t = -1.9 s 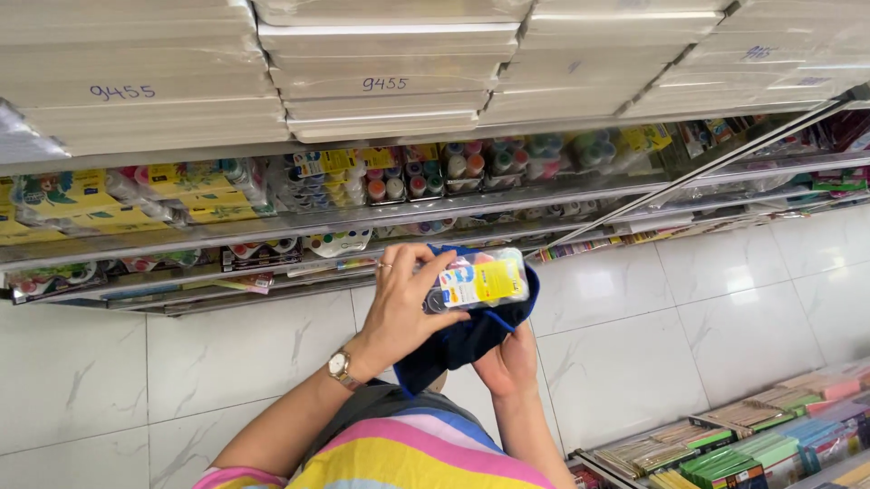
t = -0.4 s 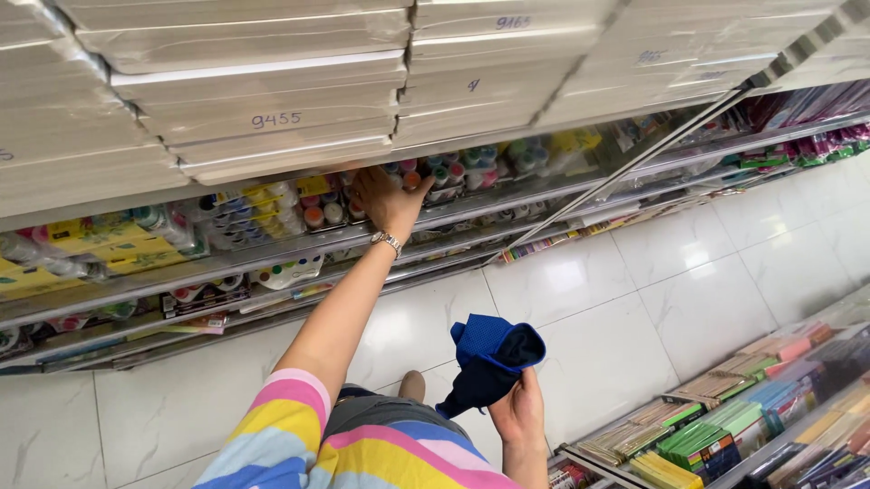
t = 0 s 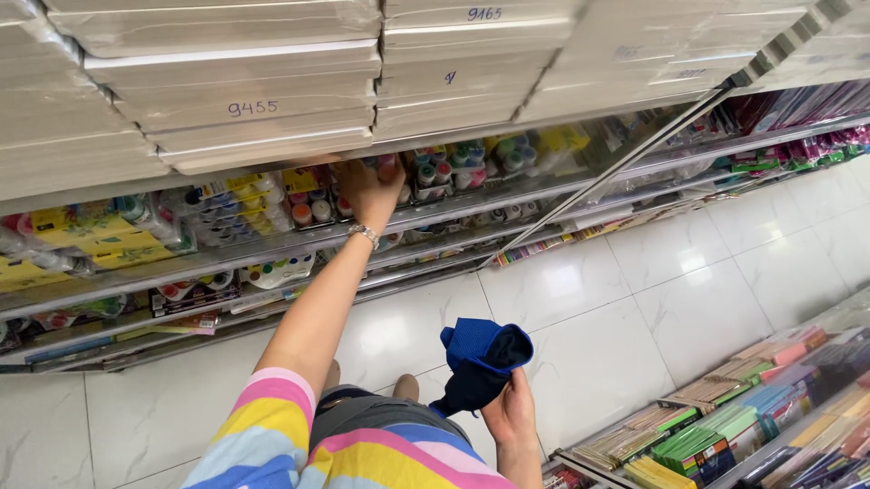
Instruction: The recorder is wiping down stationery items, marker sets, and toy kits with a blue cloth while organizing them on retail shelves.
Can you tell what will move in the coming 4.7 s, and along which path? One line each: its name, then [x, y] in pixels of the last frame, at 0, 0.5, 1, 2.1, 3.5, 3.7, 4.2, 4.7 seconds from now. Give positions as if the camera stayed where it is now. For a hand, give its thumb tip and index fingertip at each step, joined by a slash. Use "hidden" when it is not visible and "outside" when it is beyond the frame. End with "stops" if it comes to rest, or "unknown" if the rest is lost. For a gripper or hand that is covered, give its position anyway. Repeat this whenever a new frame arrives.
blue cloth: [481, 361] [524, 326] [489, 248] [484, 261] [470, 292] [474, 297] [470, 289] [521, 286]
paint pot set with yellow and pink label: [378, 171] [395, 248] [430, 307] [447, 328] [428, 354] [430, 359] [431, 352] [406, 278]
left hand: [398, 164]/[360, 149] [385, 300]/[359, 243] [427, 351]/[413, 291] [434, 372]/[417, 295] [421, 378]/[431, 340] [423, 389]/[434, 345] [425, 389]/[433, 340] [401, 331]/[379, 277]
right hand: [514, 359]/[489, 346] [554, 332]/[527, 310] [440, 306]/[446, 264] [478, 281]/[478, 261] [437, 335]/[433, 317] [441, 337]/[438, 323] [439, 329]/[435, 318] [509, 294]/[516, 293]

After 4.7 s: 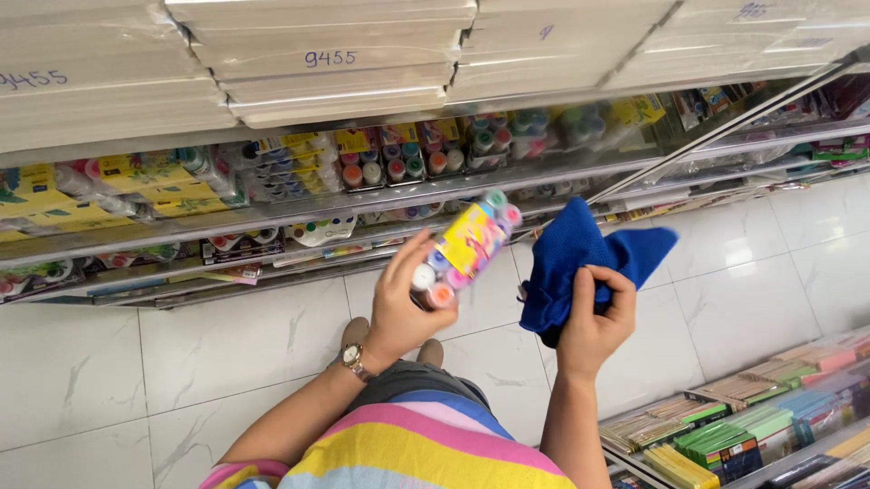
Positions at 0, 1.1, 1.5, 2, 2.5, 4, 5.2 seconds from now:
blue cloth: [585, 266] [541, 330] [567, 351] [584, 363] [569, 276] [610, 273] [545, 274]
paint pot set with yellow and pink label: [466, 247] [352, 155] [361, 150] stops
paint pot set with yellow and pink label: [489, 134] [489, 134] [489, 134] [483, 130] [542, 263] [601, 329] [618, 316]
left hand: [452, 301]/[435, 244] [388, 164]/[370, 148] [506, 165]/[454, 119] [498, 149]/[457, 115] [508, 307]/[506, 248] [551, 377]/[566, 316] [565, 366]/[585, 331]
right hand: [570, 274]/[578, 274] [560, 317]/[561, 316] [605, 346]/[597, 329] [607, 359]/[588, 343] [561, 324]/[555, 302] [617, 284]/[596, 270] [602, 293]/[579, 276]

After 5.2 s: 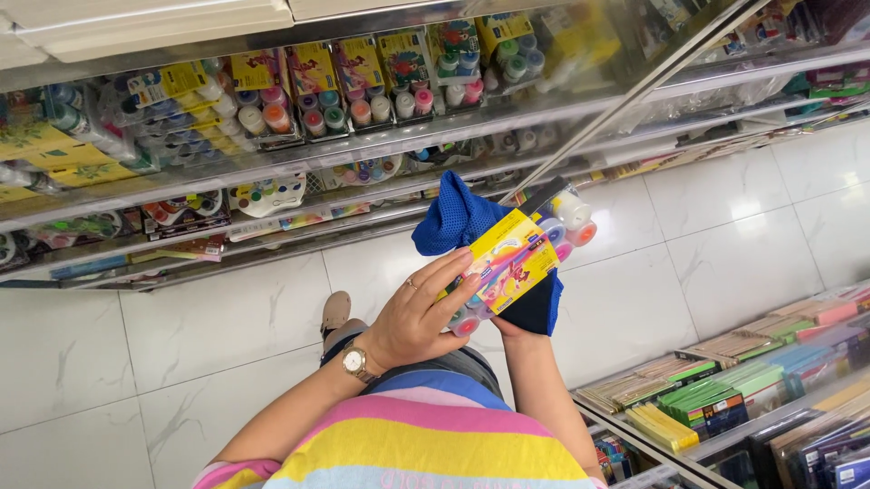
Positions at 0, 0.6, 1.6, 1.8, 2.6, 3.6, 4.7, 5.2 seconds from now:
blue cloth: [476, 228] [535, 296] [492, 284] [499, 298] [550, 326] [560, 164] [587, 143] [581, 189]
paint pot set with yellow and pink label: [514, 262] [352, 102] [319, 94] stops
paint pot set with parrot label: [457, 49] [457, 49] [457, 49] [457, 49] [460, 55] hidden [587, 170] [594, 131]
left hand: [475, 322]/[479, 280] [376, 150]/[330, 107] [444, 206]/[433, 140] [447, 195]/[431, 129] [480, 69]/[432, 34] [554, 202]/[539, 150] [569, 212]/[559, 152] [571, 185]/[559, 117]
right hand: [535, 245]/[511, 229] [565, 263]/[526, 268] [492, 279]/[511, 285] [499, 289]/[517, 295] [578, 319]/[579, 313] [570, 191]/[568, 171] [624, 150]/[597, 144] [601, 154]/[573, 143]

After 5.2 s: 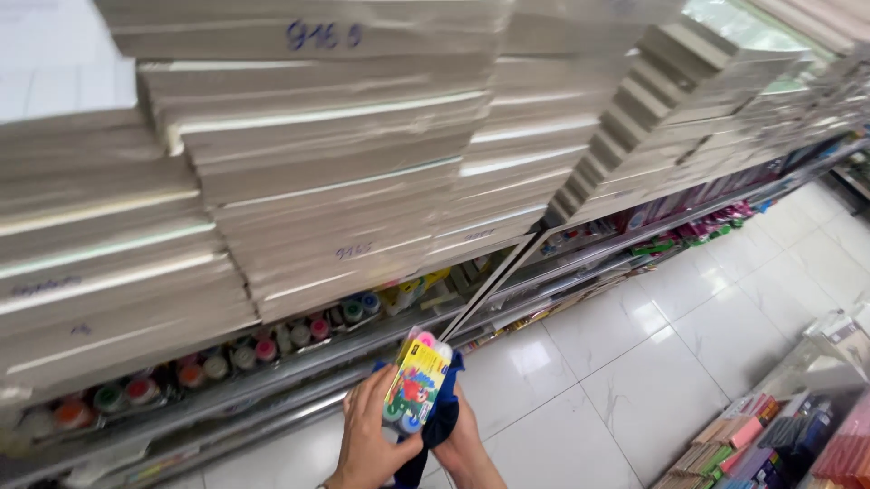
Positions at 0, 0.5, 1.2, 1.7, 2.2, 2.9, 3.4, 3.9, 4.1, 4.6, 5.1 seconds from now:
blue cloth: [438, 414] [443, 412] [454, 432] [465, 441] [478, 393] [437, 403] [513, 370] [531, 376] [500, 439] [508, 428] [513, 433]
paint pot set with parrot label: [416, 384] [262, 366] [199, 349] stops
paint pot set with parrot label: [359, 306] [359, 306] [359, 306] [355, 304] [379, 392] [440, 450] [483, 420] [501, 426] [476, 409] [283, 337] [256, 332]
left hand: [414, 429]/[389, 366] [296, 380]/[242, 358] [335, 324]/[292, 308] [376, 312]/[329, 292] [377, 453]/[351, 382] [448, 480]/[429, 425] outside/[452, 411] outside/[468, 413] [466, 473]/[441, 401] [310, 350]/[255, 324] [278, 331]/[255, 310]
right hand: [449, 376]/[424, 366] [466, 381]/[444, 378] [479, 402]/[459, 403] [493, 417]/[473, 412] [481, 416]/[469, 398] [439, 435]/[431, 397] [515, 369]/[487, 353] [522, 368]/[492, 352] [492, 384]/[462, 373] [512, 399]/[495, 389] [517, 402]/[502, 393]

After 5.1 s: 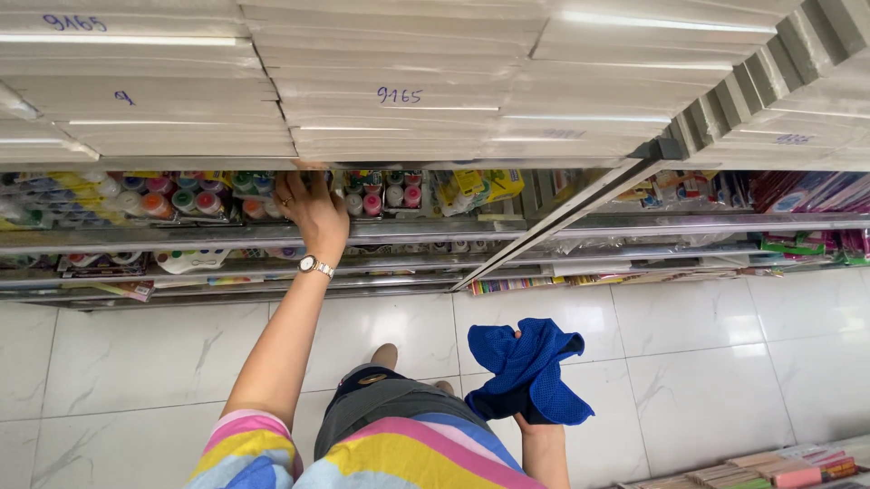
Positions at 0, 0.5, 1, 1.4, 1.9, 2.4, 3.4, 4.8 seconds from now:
blue cloth: [527, 369] [532, 377] [534, 389] [548, 401] [537, 334] [568, 347] [540, 386] [528, 396]
small paint set with yellow and white label: [465, 185] [465, 185] [470, 175] [469, 190] [543, 328] [549, 364] [384, 179] [365, 182]
left hand: [335, 195]/[319, 166] [360, 191]/[339, 161] [502, 188]/[446, 157] [476, 213]/[444, 173] [522, 383]/[535, 326] [529, 402]/[531, 336] [404, 186]/[366, 157] [456, 218]/[441, 195]
right hand: [543, 343]/[531, 329] [545, 351]/[536, 339] [554, 374]/[550, 355] [554, 383]/[561, 360] [529, 344]/[548, 305] [546, 357]/[555, 325] [532, 386]/[525, 370] [546, 360]/[533, 355]

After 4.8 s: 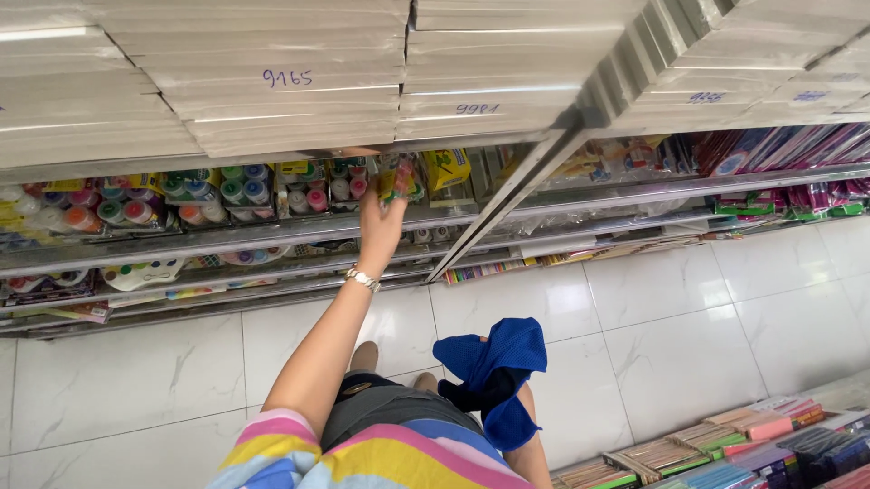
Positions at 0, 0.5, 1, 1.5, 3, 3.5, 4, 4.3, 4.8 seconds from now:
blue cloth: [495, 374] [539, 331] [490, 291] [512, 301] [487, 354] [499, 359] [476, 307] [531, 303] [535, 342]
small paint set with yellow and white label: [396, 183] [424, 243] [452, 325] [469, 300] hidden hidden hidden hidden hidden
small paint set with yellow and white label: hidden [395, 180] [395, 180] [395, 180] [400, 173] [407, 216] [457, 277] [492, 321] [506, 317]
left hand: [403, 204]/[387, 182] [420, 276]/[404, 222] [447, 340]/[447, 274] [465, 334]/[438, 276] [429, 193]/[382, 168] [415, 256]/[377, 208] [468, 369]/[466, 304] [485, 371]/[481, 308] [487, 365]/[475, 303]
right hand: [509, 336]/[498, 334] [482, 340]/[516, 296] [471, 306]/[477, 277] [516, 295]/[494, 274] [507, 338]/[484, 325] [521, 342]/[495, 325] [470, 351]/[484, 304] [506, 321]/[525, 285] [542, 329]/[515, 298]

